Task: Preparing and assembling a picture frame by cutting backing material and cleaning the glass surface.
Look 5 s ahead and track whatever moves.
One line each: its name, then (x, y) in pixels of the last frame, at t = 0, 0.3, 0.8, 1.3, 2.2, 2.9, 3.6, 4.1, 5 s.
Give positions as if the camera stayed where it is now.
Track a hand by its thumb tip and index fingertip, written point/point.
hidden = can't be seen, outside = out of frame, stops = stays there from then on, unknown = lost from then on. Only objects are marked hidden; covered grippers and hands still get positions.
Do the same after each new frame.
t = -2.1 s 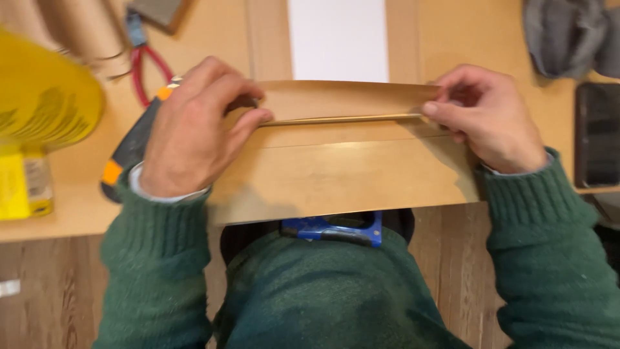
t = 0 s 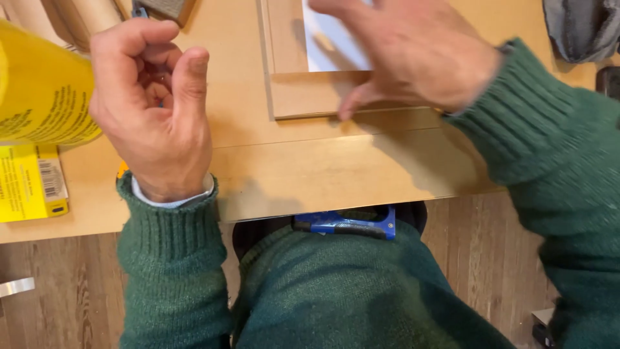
brown paper tape strip: (325, 94) (325, 94) (325, 94) (325, 94) (325, 94) (325, 94) (325, 94) (325, 94) (298, 93)
left hand: (199, 46)/(168, 44) (176, 56)/(148, 44) (162, 51)/(145, 110) (166, 60)/(146, 109) (181, 74)/(173, 106) (182, 75)/(173, 114) (181, 73)/(173, 113) (191, 56)/(169, 106) (246, 96)/(259, 82)
right hand: (348, 116)/outside (283, 125)/(233, 6) (352, 112)/outside unknown

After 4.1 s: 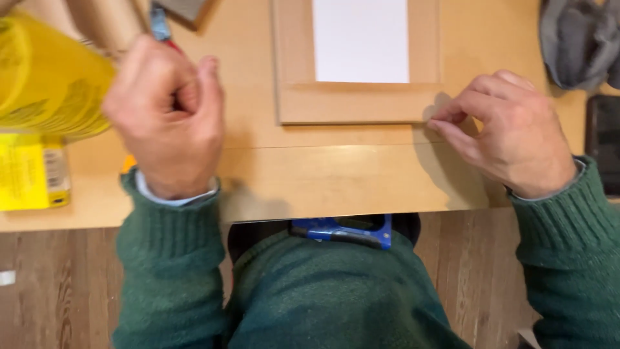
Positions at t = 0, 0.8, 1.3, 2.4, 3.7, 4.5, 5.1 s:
brown paper tape strip: (360, 102) (305, 98) (355, 99) (405, 104) (366, 106) stops
left hand: (208, 55)/(184, 102) (258, 97)/(271, 84) (277, 100)/(274, 81) (279, 106)/(278, 82) (253, 85)/(240, 55) (259, 56)/(233, 21) (270, 119)/(267, 107)
right hand: (437, 126)/(449, 119) (316, 124)/(333, 114) (397, 123)/(407, 113) (300, 121)/(316, 117) (522, 143)/(547, 129) (517, 140)/(531, 130) (477, 150)/(502, 131)

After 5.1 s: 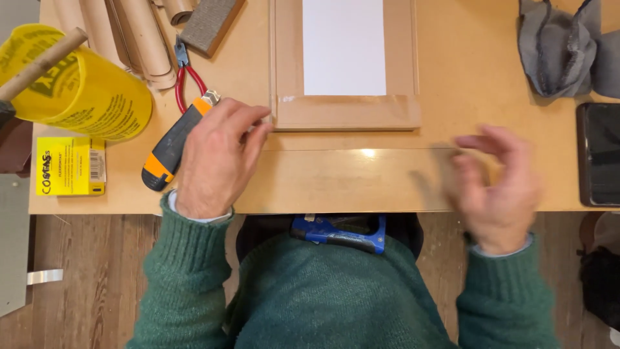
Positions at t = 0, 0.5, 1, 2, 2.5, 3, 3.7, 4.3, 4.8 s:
brown paper tape strip: (347, 112) (350, 104) (377, 103) (359, 95) stops
left hand: (264, 123)/(261, 114) (255, 75)/(253, 49) (319, 122)/(320, 108) (314, 123)/(320, 106) (313, 120)/(321, 102) (312, 121)/(319, 105) (280, 121)/(279, 110) (332, 137)/(341, 116) (331, 138)/(341, 117)
right hand: (461, 150)/(483, 131) (269, 179)/(291, 104) (323, 171)/(362, 103) (400, 125)/(466, 65) (397, 127)/(463, 64) (394, 128)/(459, 66) (420, 94)/(461, 62) (418, 111)/(467, 48) (419, 122)/(472, 42)

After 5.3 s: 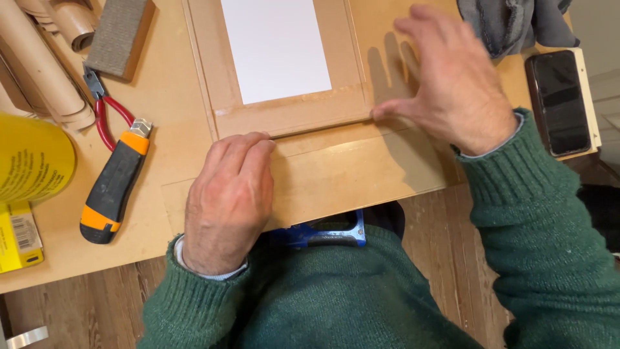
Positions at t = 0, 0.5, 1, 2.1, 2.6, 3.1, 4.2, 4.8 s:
grey cloth: (513, 23) (513, 23) (490, 14) (353, 180) (371, 236) (321, 258) (330, 240) (312, 263)
left hand: (261, 168)/(269, 139) (258, 166)/(265, 138) (247, 170)/(248, 155) (349, 237)/(296, 143) (335, 265)/(321, 181) (262, 260)/(234, 198) (288, 279)/(306, 250) (283, 255)/(275, 217)
right hand: (377, 116)/(406, 18) (362, 119)/(389, 21) (501, 5)/outside (382, 186)/(362, 141) (435, 197)/(357, 167) (374, 214)/(347, 202) (357, 233)/(370, 214) (337, 277)/(338, 249)

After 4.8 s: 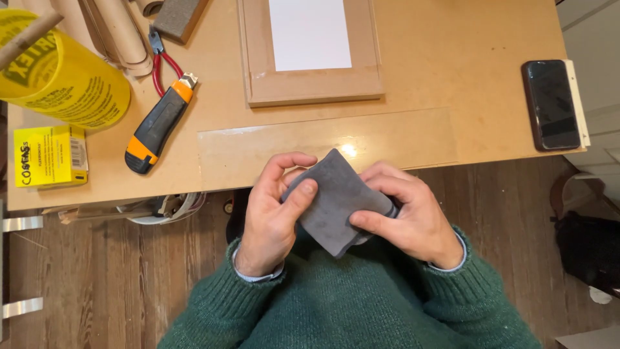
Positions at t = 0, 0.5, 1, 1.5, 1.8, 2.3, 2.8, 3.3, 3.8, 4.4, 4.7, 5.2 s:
grey cloth: (337, 202) (382, 206) (408, 80) (398, 70) (293, 75) (310, 69) (267, 43) (257, 62) (267, 170) (315, 117) (324, 112) (412, 80)
left hand: (314, 189)/(311, 158) (334, 194)/(339, 195) (256, 48)/(248, 50) (255, 46)/(250, 43) (253, 47)/(247, 45) (249, 47)/(242, 44) (244, 48)/(241, 43) (241, 44)/(242, 41) (251, 49)/(247, 48) (257, 54)/(251, 47) (262, 58)/(254, 50) (265, 57)/(257, 48)
right hand: (356, 223)/(358, 204) (384, 210)/(388, 188) (419, 100)/(413, 53) (409, 65)/(384, 58) (311, 77)/(283, 66) (325, 72)/(300, 61) (273, 39)/(263, 28) (269, 60)/(249, 43) (278, 162)/(253, 148) (321, 126)/(317, 100) (329, 121)/(329, 103) (413, 89)/(420, 69)

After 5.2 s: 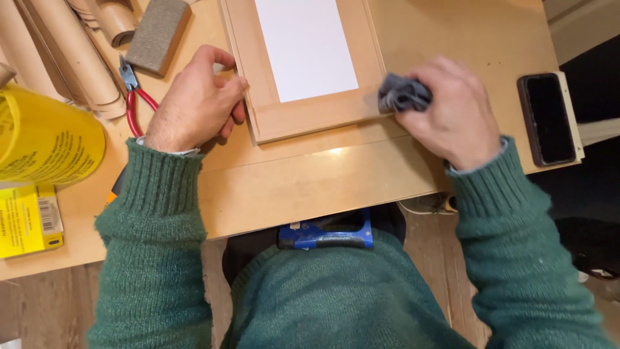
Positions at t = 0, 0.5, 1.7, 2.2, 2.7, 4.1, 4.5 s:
grey cloth: (403, 94) (389, 60) (450, 40) stops
left hand: (242, 79)/(232, 68) (239, 78)/(230, 65) (228, 75)/(220, 61) (226, 75)/(220, 63) (238, 72)/(230, 61) (229, 71)/(219, 58) (228, 71)/(219, 59)
right hand: (404, 102)/(410, 80) (395, 63)/(398, 50) (371, 71)/(393, 78) (366, 70)/(388, 76) (374, 73)/(395, 79) (266, 134)/(269, 123) (243, 110)/(258, 89)

